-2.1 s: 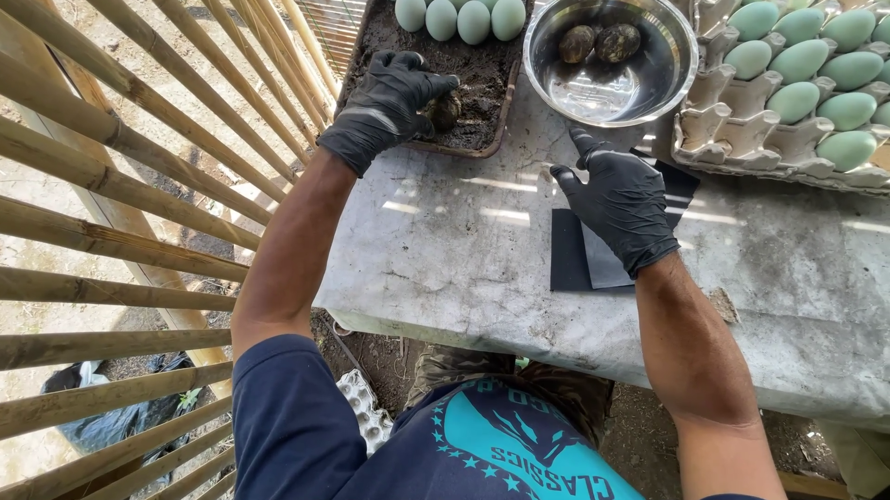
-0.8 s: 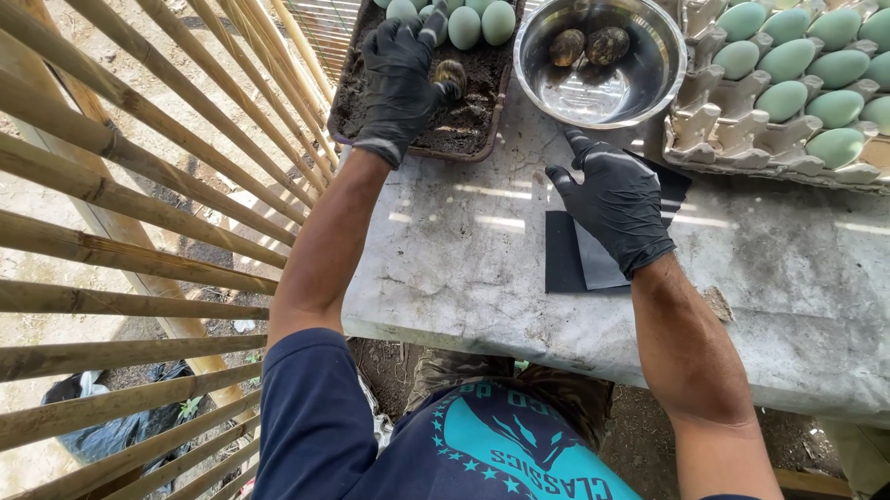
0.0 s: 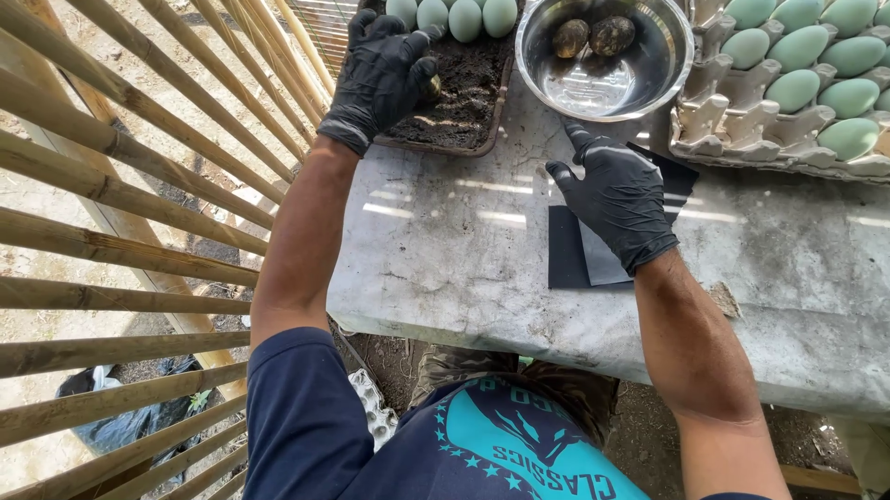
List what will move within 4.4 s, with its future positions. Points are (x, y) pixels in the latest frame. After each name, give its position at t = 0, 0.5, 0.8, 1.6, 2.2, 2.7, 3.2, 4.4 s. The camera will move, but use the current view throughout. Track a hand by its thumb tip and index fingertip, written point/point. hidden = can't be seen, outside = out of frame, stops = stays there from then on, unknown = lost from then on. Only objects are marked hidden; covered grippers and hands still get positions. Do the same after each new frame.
mud-coated egg: (430, 87) (418, 106) (413, 108) (405, 111) (444, 111) (462, 104) (448, 116) (414, 56)
left hand: (434, 60)/(437, 32) (425, 71)/(431, 73) (435, 86)/(435, 50) (380, 119)/(400, 88) (439, 124)/(464, 82) (454, 108)/(458, 81) (439, 101)/(453, 86) (439, 74)/(408, 40)
right hand: (546, 165)/(581, 179) (548, 166)/(569, 132) (547, 167)/(568, 128) (544, 191)/(561, 187) (539, 204)/(538, 165) (532, 209)/(530, 178) (537, 209)/(534, 172) (536, 210)/(537, 171)

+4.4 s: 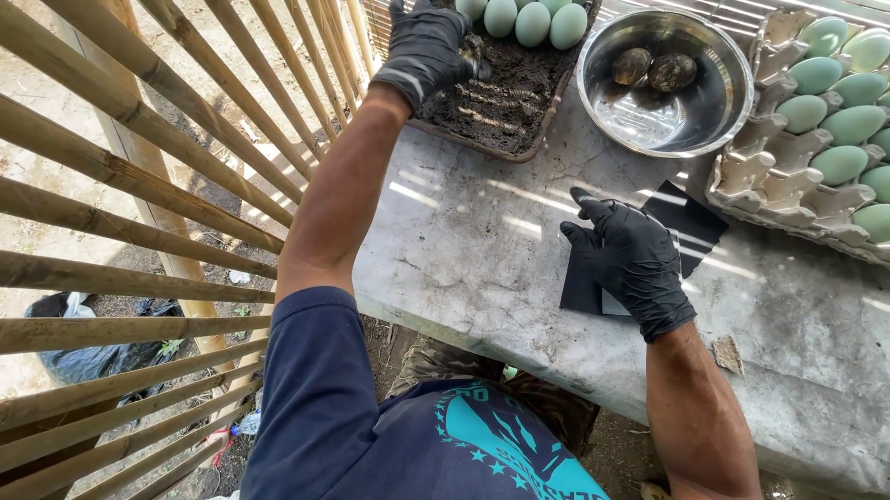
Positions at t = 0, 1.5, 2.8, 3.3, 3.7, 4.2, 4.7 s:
mud-coated egg: (471, 50) (487, 108) (501, 99) (482, 57) (488, 67) (500, 86) (509, 96)
left hand: (492, 74)/(469, 33) (496, 65)/(499, 44) (497, 118)/(483, 71) (496, 34)/(485, 13) (479, 51)/(482, 51) (496, 60)/(490, 70) (515, 113)/(497, 81)

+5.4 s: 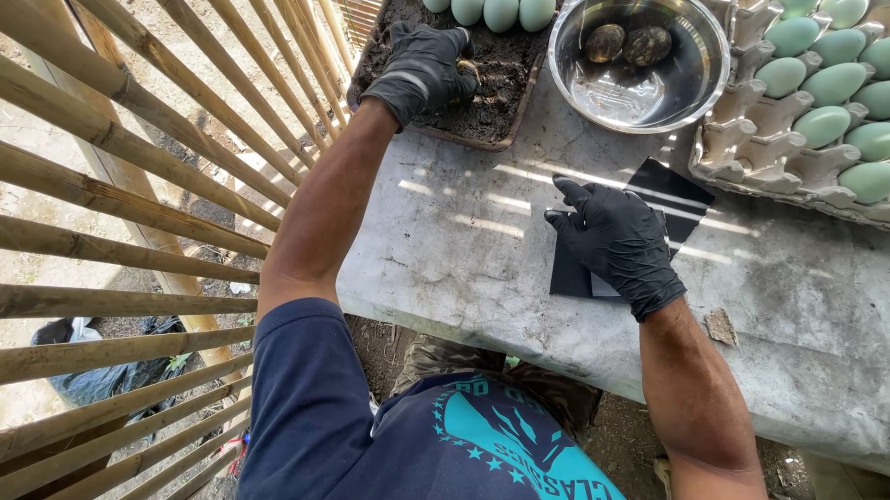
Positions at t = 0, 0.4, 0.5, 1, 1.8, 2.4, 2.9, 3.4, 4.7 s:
mud-coated egg: (466, 76) (453, 81) (443, 93) (436, 91) (457, 67) (459, 93) (459, 82) (461, 89) (467, 79)
left hand: (477, 83)/(464, 55) (450, 99)/(452, 88) (435, 101)/(444, 90) (436, 113)/(444, 78) (462, 74)/(466, 39) (467, 90)/(459, 79) (463, 81)/(451, 69) (475, 71)/(447, 75) (465, 85)/(457, 79)
right hand: (553, 217)/(556, 179) (553, 218)/(558, 178) (552, 218)/(556, 178) (553, 217)/(574, 226) (553, 219)/(586, 239) (558, 223)/(594, 243) (550, 219)/(553, 186) (553, 219)/(555, 179) (552, 219)/(557, 177)

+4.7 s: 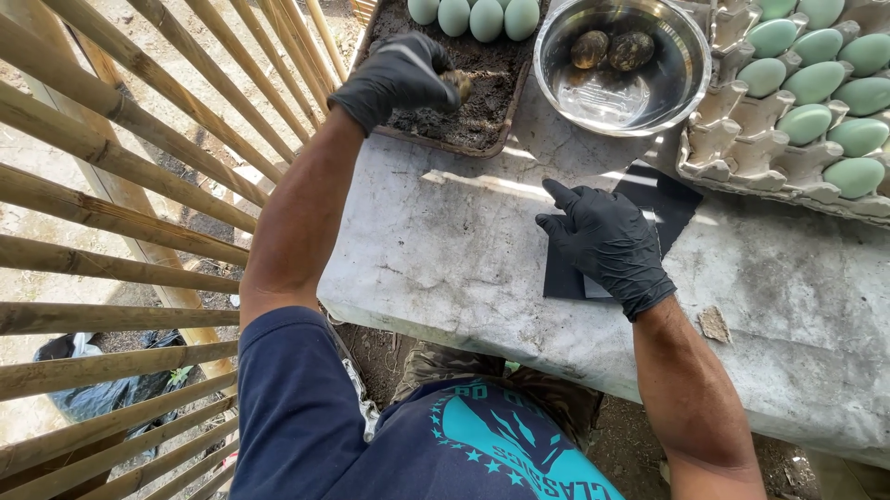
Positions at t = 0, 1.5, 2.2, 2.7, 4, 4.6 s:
mud-coated egg: (455, 87) (597, 49) (572, 72) stops
pale green duck egg: (423, 8) (423, 8) (426, 4) (429, 0) (433, 98) (438, 80)
left hand: (454, 93)/(445, 88) (581, 65)/(582, 42) (488, 29)/outside outside (430, 106)/(429, 65) (419, 66)/(417, 57)

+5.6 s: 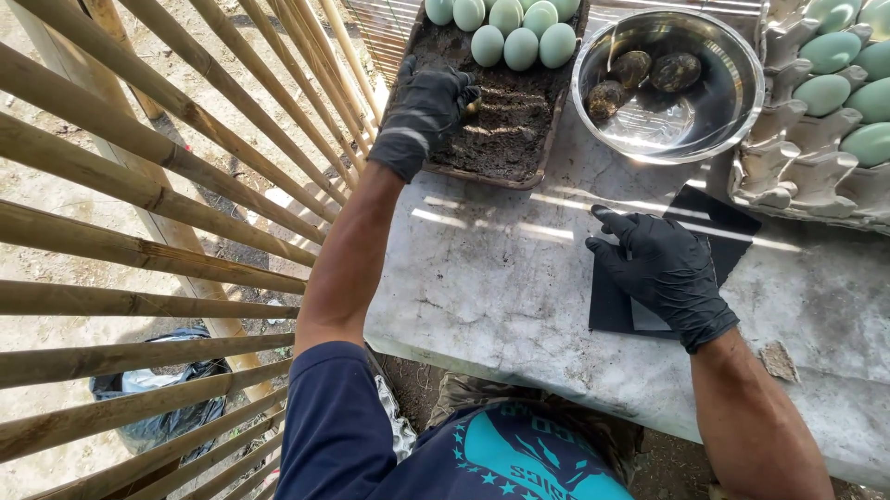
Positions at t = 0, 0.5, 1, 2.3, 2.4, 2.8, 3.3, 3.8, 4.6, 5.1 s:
pale green duck egg: (470, 101) (470, 130) (483, 144) (500, 132) (504, 129) (507, 119) (503, 122) (511, 89) (496, 98) (508, 111)
left hand: (467, 93)/(464, 99) (475, 130)/(474, 123) (480, 142)/(477, 135) (502, 137)/(507, 106) (509, 131)/(511, 115) (510, 123)/(509, 112) (496, 139)/(511, 115) (497, 72)/(513, 61) (476, 89)/(487, 86) (518, 104)/(503, 113)

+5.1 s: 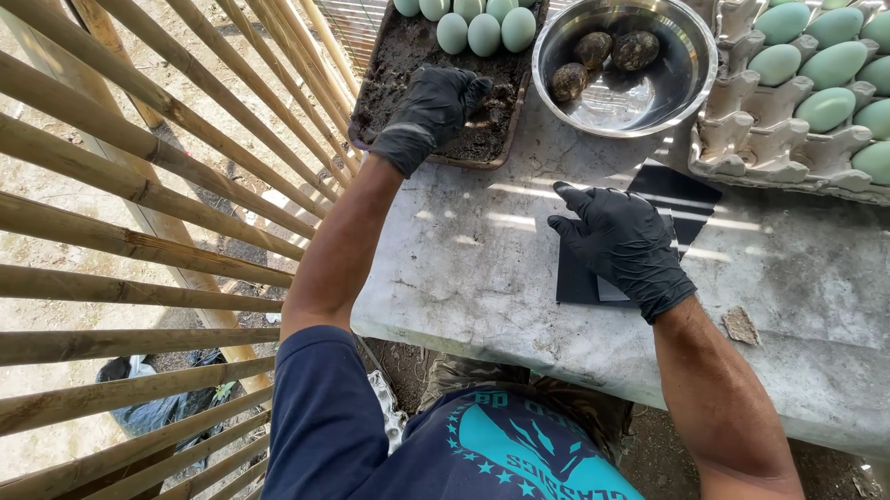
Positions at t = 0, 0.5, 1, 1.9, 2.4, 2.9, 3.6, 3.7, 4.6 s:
pale green duck egg: (480, 94) (478, 113) (477, 133) (444, 87) (442, 91) (440, 94) (448, 113) (450, 116) (472, 117)
left hand: (488, 87)/(475, 97) (485, 110)/(485, 116) (471, 133)/(479, 130) (437, 99)/(445, 83) (399, 59)/(422, 29) (452, 77)/(440, 67) (433, 120)/(449, 110) (433, 105)/(435, 115) (453, 135)/(465, 117)

